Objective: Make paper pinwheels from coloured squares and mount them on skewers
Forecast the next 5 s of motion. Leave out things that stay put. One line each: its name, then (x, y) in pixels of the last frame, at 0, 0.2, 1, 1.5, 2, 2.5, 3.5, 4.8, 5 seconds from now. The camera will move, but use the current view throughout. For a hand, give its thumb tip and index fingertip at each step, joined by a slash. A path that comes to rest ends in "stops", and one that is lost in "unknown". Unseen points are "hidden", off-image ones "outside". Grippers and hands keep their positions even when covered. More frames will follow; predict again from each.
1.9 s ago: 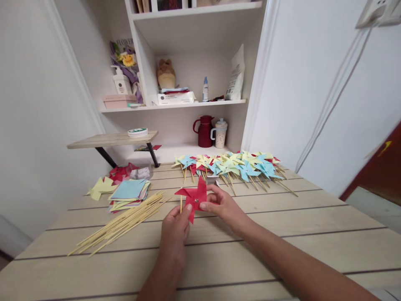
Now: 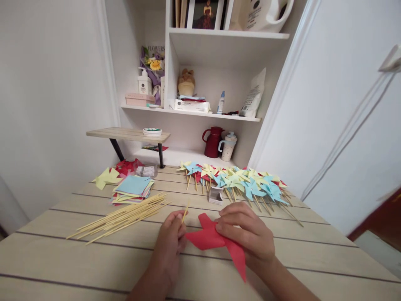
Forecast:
red paper pinwheel: (217, 237) (221, 225) (241, 215) (243, 218) (244, 219) (244, 215) (238, 214) (242, 214) (243, 214)
short wooden skewer: (185, 215) (192, 211) (206, 187) (216, 190) (221, 199) (224, 201) (226, 202) (228, 202) (223, 200)
left hand: (188, 212)/(188, 214) (195, 207)/(195, 212) (210, 190)/(210, 187) (213, 196)/(211, 196) (218, 202)/(219, 207) (217, 206)/(219, 207) (205, 208)/(217, 205) (212, 209)/(216, 222) (211, 208)/(215, 206)
right hand: (224, 236)/(215, 227) (229, 222)/(220, 219) (242, 211)/(237, 209) (246, 215)/(239, 210) (250, 215)/(240, 211) (247, 213)/(240, 209) (241, 210)/(237, 207) (247, 211)/(240, 208) (246, 212)/(240, 208)

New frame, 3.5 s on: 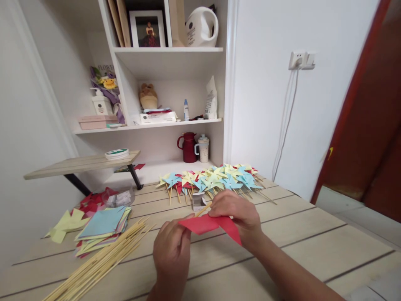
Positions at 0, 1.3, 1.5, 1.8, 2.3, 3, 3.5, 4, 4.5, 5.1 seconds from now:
red paper pinwheel: (212, 224) (214, 223) (215, 223) (215, 224) (215, 224) (216, 223) (216, 223) (217, 224) (216, 224) (219, 193)
short wooden skewer: (202, 212) (205, 212) (201, 210) (206, 211) (205, 211) (207, 210) (209, 211) (209, 213) (207, 211) (171, 215)
left hand: (183, 226)/(195, 218) (190, 225)/(197, 238) (190, 224)/(195, 219) (196, 223)/(198, 226) (198, 225)/(198, 231) (198, 220)/(196, 239) (202, 223)/(203, 238) (201, 226)/(203, 226) (197, 223)/(199, 224) (173, 208)/(172, 212)
right hand: (214, 218)/(209, 217) (218, 218)/(212, 217) (218, 219)/(212, 217) (217, 220)/(212, 218) (217, 219)/(211, 217) (219, 217)/(213, 217) (221, 219)/(212, 218) (220, 220)/(213, 219) (218, 219)/(212, 219) (216, 198)/(220, 192)

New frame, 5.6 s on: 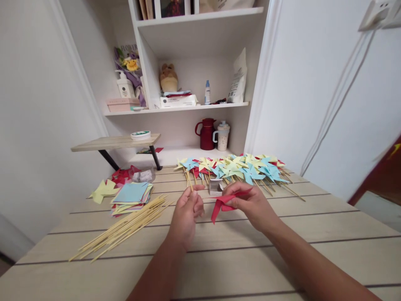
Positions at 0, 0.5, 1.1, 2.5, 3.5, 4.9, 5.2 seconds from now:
red paper pinwheel: (224, 202) (238, 207) (241, 210) (241, 212) (241, 209) stops
short wooden skewer: (190, 186) (216, 192) (224, 196) (228, 201) (225, 196) (227, 198) (228, 199)
left hand: (198, 189)/(202, 188) (216, 203)/(220, 203) (207, 210)/(220, 202) (207, 213)/(219, 198) (218, 213)/(220, 231) (215, 215)/(218, 230) (214, 216)/(221, 227)
right hand: (224, 200)/(225, 198) (237, 202)/(235, 201) (243, 206)/(239, 201) (240, 208)/(234, 205) (244, 206)/(235, 203) (239, 204)/(233, 204) (240, 204)/(234, 205)

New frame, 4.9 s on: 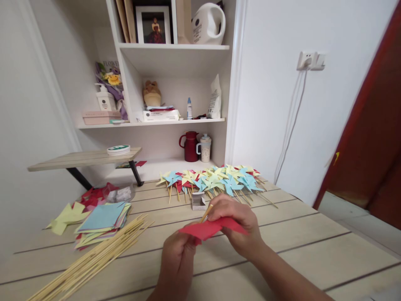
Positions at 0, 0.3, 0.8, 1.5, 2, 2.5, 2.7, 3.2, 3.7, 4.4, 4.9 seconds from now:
red paper pinwheel: (212, 227) (213, 228) (213, 230) (209, 223) (191, 215) (189, 217) (193, 230) (199, 278) (209, 280) (217, 271) (218, 271)
short wooden skewer: (206, 215) (207, 216) (210, 218) (177, 210) (167, 207) (170, 224) (170, 219) (168, 233) (190, 244) (207, 250) (207, 253)
left hand: (194, 235)/(198, 253) (193, 237)/(200, 248) (192, 238)/(199, 252) (178, 219)/(178, 212) (172, 213)/(174, 213) (186, 220)/(183, 222) (176, 223)/(180, 228) (168, 244)/(176, 241) (184, 255)/(194, 264) (189, 279)/(204, 260) (190, 285)/(203, 261)
right hand: (214, 223)/(209, 223) (215, 222)/(210, 223) (214, 227)/(208, 229) (211, 222)/(205, 221) (192, 215)/(190, 212) (191, 220)/(192, 215) (195, 224)/(193, 227) (204, 270)/(191, 268) (210, 269)/(200, 272) (216, 260)/(212, 262) (216, 263)/(212, 263)

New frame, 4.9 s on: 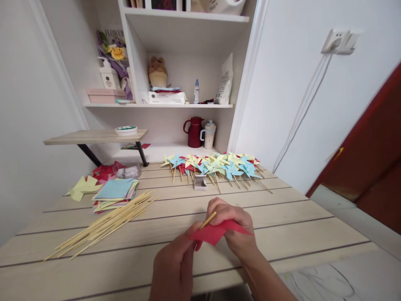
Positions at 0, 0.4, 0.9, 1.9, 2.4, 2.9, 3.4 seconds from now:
left hand: (193, 241)/(203, 227) (191, 241)/(202, 225) (193, 241)/(205, 227) (191, 240)/(197, 227) (189, 243)/(199, 228) (185, 248)/(196, 228) (184, 252)/(196, 230)

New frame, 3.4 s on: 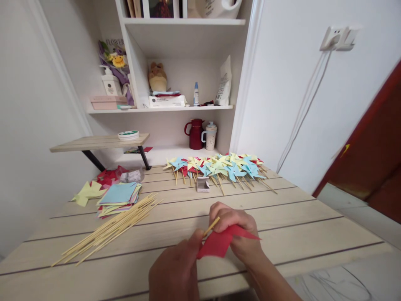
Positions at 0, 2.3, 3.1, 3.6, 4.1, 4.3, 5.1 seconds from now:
red paper pinwheel: (224, 239) (224, 238) (184, 196) (183, 189) (184, 190) (191, 181) (246, 164)
short wooden skewer: (211, 227) hidden (180, 229) (191, 214) (191, 212) (198, 202) (245, 183)
right hand: (219, 233)/(218, 234) (214, 229)/(217, 229) (217, 199)/(215, 194) (191, 226)/(193, 216) (190, 222)/(196, 222) (198, 212)/(204, 214) (244, 186)/(246, 189)

